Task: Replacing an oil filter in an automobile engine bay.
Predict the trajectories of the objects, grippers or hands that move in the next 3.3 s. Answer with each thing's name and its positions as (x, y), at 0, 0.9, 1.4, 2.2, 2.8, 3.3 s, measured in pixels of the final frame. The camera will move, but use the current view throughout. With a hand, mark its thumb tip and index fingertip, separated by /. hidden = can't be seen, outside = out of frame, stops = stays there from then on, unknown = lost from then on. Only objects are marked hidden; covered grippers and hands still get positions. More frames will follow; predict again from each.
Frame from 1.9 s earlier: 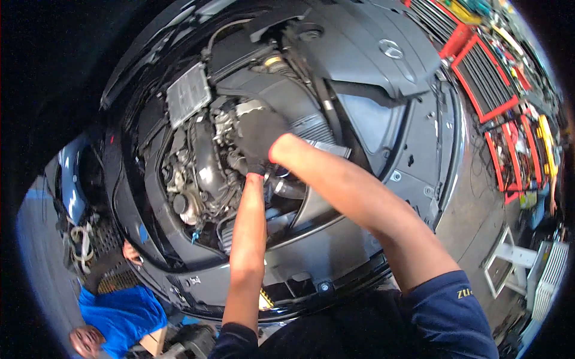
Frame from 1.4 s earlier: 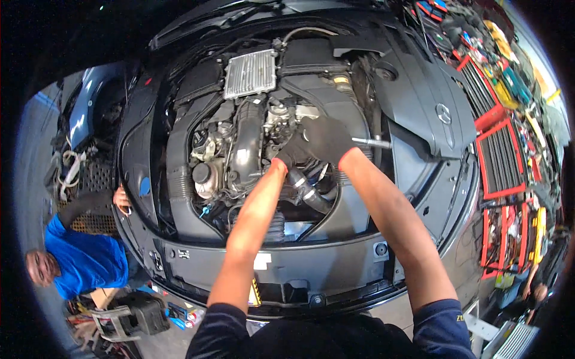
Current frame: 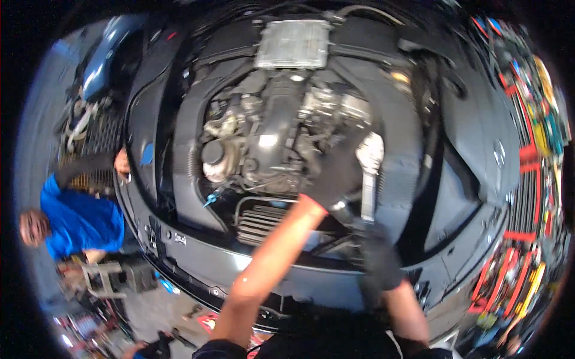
chrome ratchet with extension and oil filter socket: (368, 184) (390, 156) (403, 108) (407, 94) (417, 83) (391, 107)
yellow and black work light: hidden (247, 289) (234, 261) (240, 256) (244, 254) (221, 290)
left hand: (367, 157)/(371, 125) (270, 311)/(237, 284) (254, 244)/(250, 223) (253, 241)/(249, 229) (259, 263)/(252, 248) (246, 245)/(248, 233)
right hand: (354, 241)/(354, 221) (380, 160)/(391, 122) (394, 114)/(387, 94) (392, 102)/(394, 78) (418, 83)/(417, 68) (370, 111)/(386, 93)

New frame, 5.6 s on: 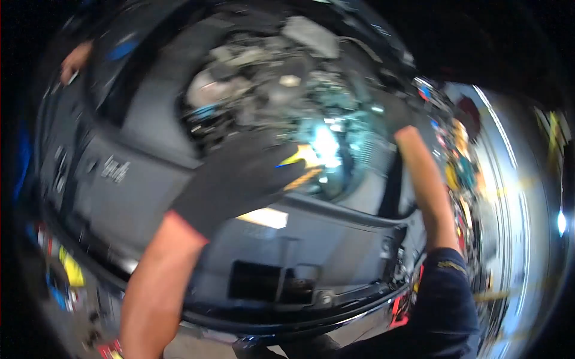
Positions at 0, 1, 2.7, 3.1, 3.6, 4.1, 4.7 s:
chrome ratchet with extension and oil filter socket: hidden (391, 146) (374, 136) (371, 116) (398, 104) (383, 105) (394, 104)
yellow and black work light: (298, 166) (302, 178) (282, 180) (290, 177) (290, 175) (291, 165) (301, 181)
left hand: (280, 188)/(302, 165) (287, 199)/(307, 174) (267, 204)/(287, 177) (267, 203)/(296, 173) (270, 185)/(297, 158) (276, 175)/(300, 151) (279, 189)/(303, 162)
right hand: (380, 115)/(382, 102) (370, 104)/(373, 109) (426, 151)/(433, 138) (370, 119)/(387, 93) (378, 106)/(383, 90) (386, 104)/(384, 95) (378, 105)/(384, 94)

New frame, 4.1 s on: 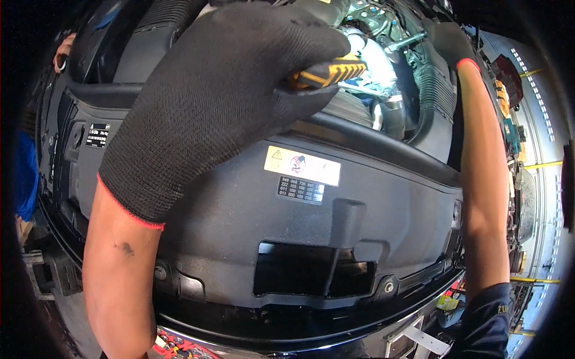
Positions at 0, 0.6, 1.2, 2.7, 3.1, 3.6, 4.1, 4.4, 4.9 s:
chrome ratchet with extension and oil filter socket: (422, 36) (436, 33) (437, 36) (420, 44) (428, 34) (413, 43) (414, 41) (414, 43) (425, 84)
yellow and black work light: (328, 74) (346, 101) (359, 100) (366, 95) (367, 91) (344, 83) (348, 95) (347, 91) (372, 14)
left hand: (305, 93)/(339, 50) (313, 115)/(346, 67) (332, 89)/(349, 69) (331, 105)/(364, 57) (329, 106)/(362, 52) (317, 99)/(347, 43) (324, 106)/(350, 54) (316, 103)/(343, 52) (386, 28)/outside
right hand: (428, 30)/(423, 20) (422, 25)/(425, 16) (423, 26)/(430, 12) (424, 29)/(429, 28) (422, 26)/(427, 28) (422, 32)/(423, 32) (420, 28)/(428, 26) (423, 33)/(425, 30) (409, 28)/(424, 38)

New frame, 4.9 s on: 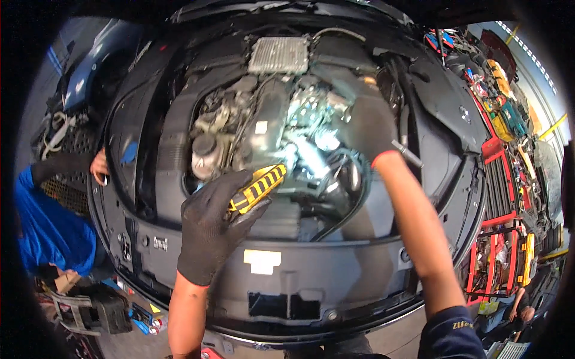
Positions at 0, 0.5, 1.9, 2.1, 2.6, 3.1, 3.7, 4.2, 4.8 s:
chrome ratchet with extension and oil filter socket: (385, 135) (359, 143) (357, 192) (365, 173) (363, 134) (357, 133) (354, 136) (355, 141) (359, 144)
yellow and black work light: (257, 188) (288, 101) (313, 119) (288, 150) (229, 291) (219, 279) stops
left hand: (260, 204)/(247, 176) (287, 125)/(274, 89) (286, 129)/(279, 112) (266, 182)/(263, 152) (230, 314)/(230, 298) (201, 293)/(204, 274) (325, 117)/(336, 105) (331, 126)/(342, 110) (353, 117)/(351, 114)
right hand: (334, 115)/(355, 111) (357, 161)/(355, 126) (396, 194)/(392, 173) (390, 184)/(390, 162) (385, 152)/(389, 149) (380, 148)/(384, 150) (374, 149)/(384, 159) (372, 158)/(384, 172) (369, 162)/(382, 178)

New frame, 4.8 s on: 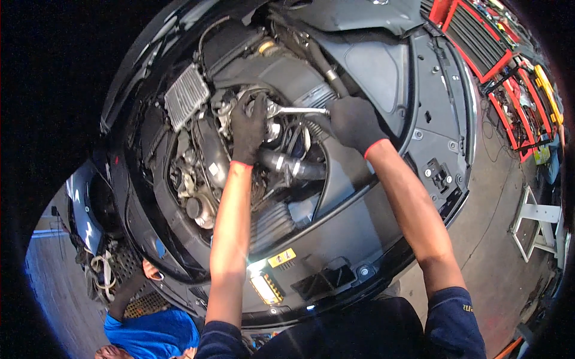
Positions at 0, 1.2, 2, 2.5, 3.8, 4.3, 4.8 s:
chrome ratchet with extension and oil filter socket: (289, 110) (289, 98) (290, 100) (291, 102) (291, 107) (290, 112) (300, 112)
left hand: (264, 95)/(263, 91) (278, 107)/(273, 100) (278, 107)/(275, 99) (279, 108)/(275, 101) (277, 113)/(272, 101) (275, 119)/(264, 105) (284, 112)/(267, 96)
right hand: (309, 119)/(337, 118) (300, 104)/(330, 98) (304, 108)/(329, 92) (303, 108)/(333, 100) (307, 113)/(331, 106) (255, 132)/(257, 100) (319, 116)/(338, 113)

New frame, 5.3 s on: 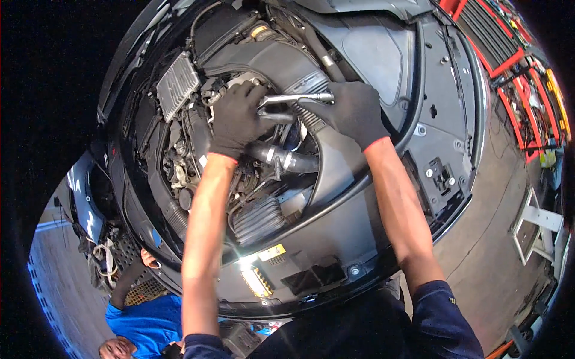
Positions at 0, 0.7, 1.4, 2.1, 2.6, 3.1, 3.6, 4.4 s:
chrome ratchet with extension and oil filter socket: (286, 98) (283, 97) (285, 95) (273, 93) (276, 107) (289, 100) (273, 102) (363, 100)
left hand: (283, 108)/(265, 89) (264, 103)/(260, 97) (262, 105)/(260, 96) (260, 99)/(261, 93) (256, 115)/(242, 106) (255, 109)/(250, 97) (251, 111)/(240, 102) (342, 70)/(323, 81)
right hand: (303, 105)/(334, 100) (301, 104)/(329, 99) (299, 101)/(327, 98) (262, 103)/(279, 88) (295, 109)/(311, 103) (302, 102)/(324, 99) (295, 97)/(321, 93) (380, 105)/(386, 112)

